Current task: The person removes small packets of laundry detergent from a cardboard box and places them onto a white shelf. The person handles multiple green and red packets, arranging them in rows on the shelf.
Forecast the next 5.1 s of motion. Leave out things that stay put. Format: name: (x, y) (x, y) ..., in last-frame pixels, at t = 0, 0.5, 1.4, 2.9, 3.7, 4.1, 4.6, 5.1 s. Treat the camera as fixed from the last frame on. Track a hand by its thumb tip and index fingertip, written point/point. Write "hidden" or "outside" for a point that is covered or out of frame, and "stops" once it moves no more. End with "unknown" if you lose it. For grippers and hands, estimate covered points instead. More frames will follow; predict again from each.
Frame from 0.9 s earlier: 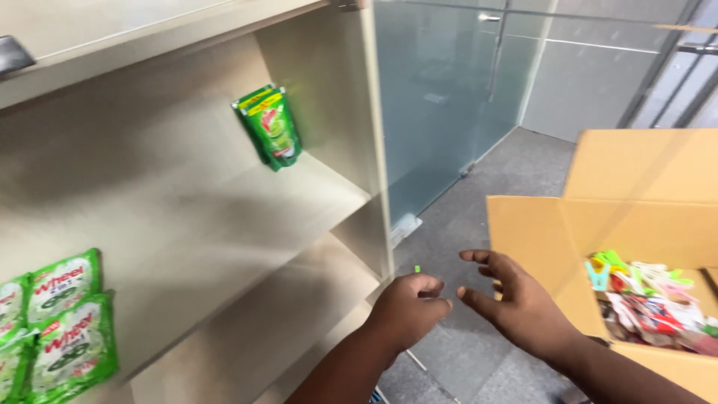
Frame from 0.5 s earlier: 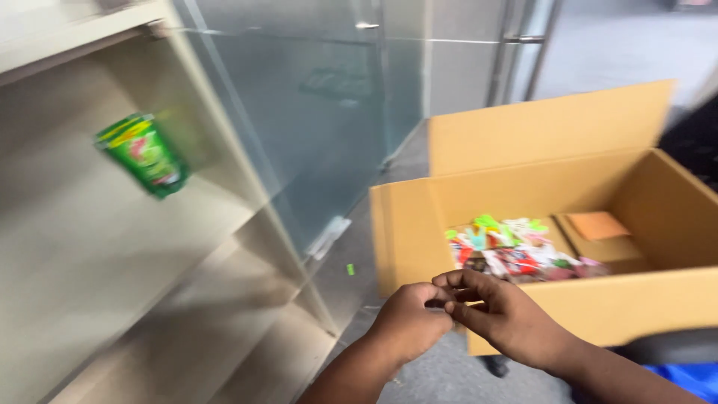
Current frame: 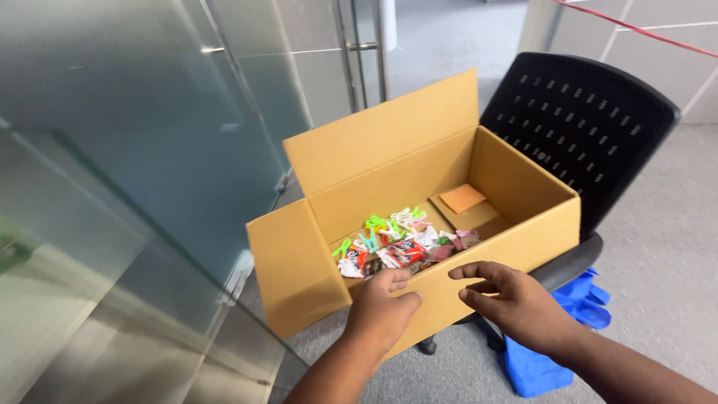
red Surf Excel detergent packet: hidden hidden hidden hidden (332, 213) (308, 265) outside outside
left hand: (416, 298)/(405, 277) (413, 234)/(404, 228) (377, 219)/(365, 220) (355, 212)/(365, 229) (320, 214)/(320, 211) (303, 267)/(288, 263) outside outside
right hand: (460, 293)/(454, 278) (455, 228)/(455, 225) (427, 235)/(424, 229) (407, 238)/(384, 221) (366, 187)/(365, 197) (334, 225)/(328, 243) (182, 355)/(193, 378) outside

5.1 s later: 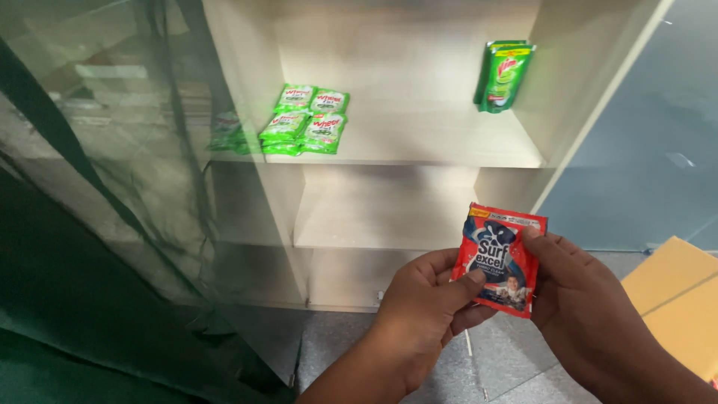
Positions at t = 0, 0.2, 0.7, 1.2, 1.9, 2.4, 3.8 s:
red Surf Excel detergent packet: (499, 259) (436, 222) (376, 135) (362, 101) (337, 81) (338, 73) (341, 72)
left hand: (477, 272)/(484, 262) (438, 242)/(442, 234) (375, 166)/(378, 163) (363, 143)/(360, 144) (347, 119)/(343, 118) (350, 119)/(345, 112) (344, 127)/(343, 117)
right hand: (536, 230)/(504, 243) (475, 220)/(454, 224) (394, 176)/(398, 167) (378, 137)/(382, 140) (360, 121)/(368, 119) (349, 126)/(347, 112) (354, 114)/(354, 90)

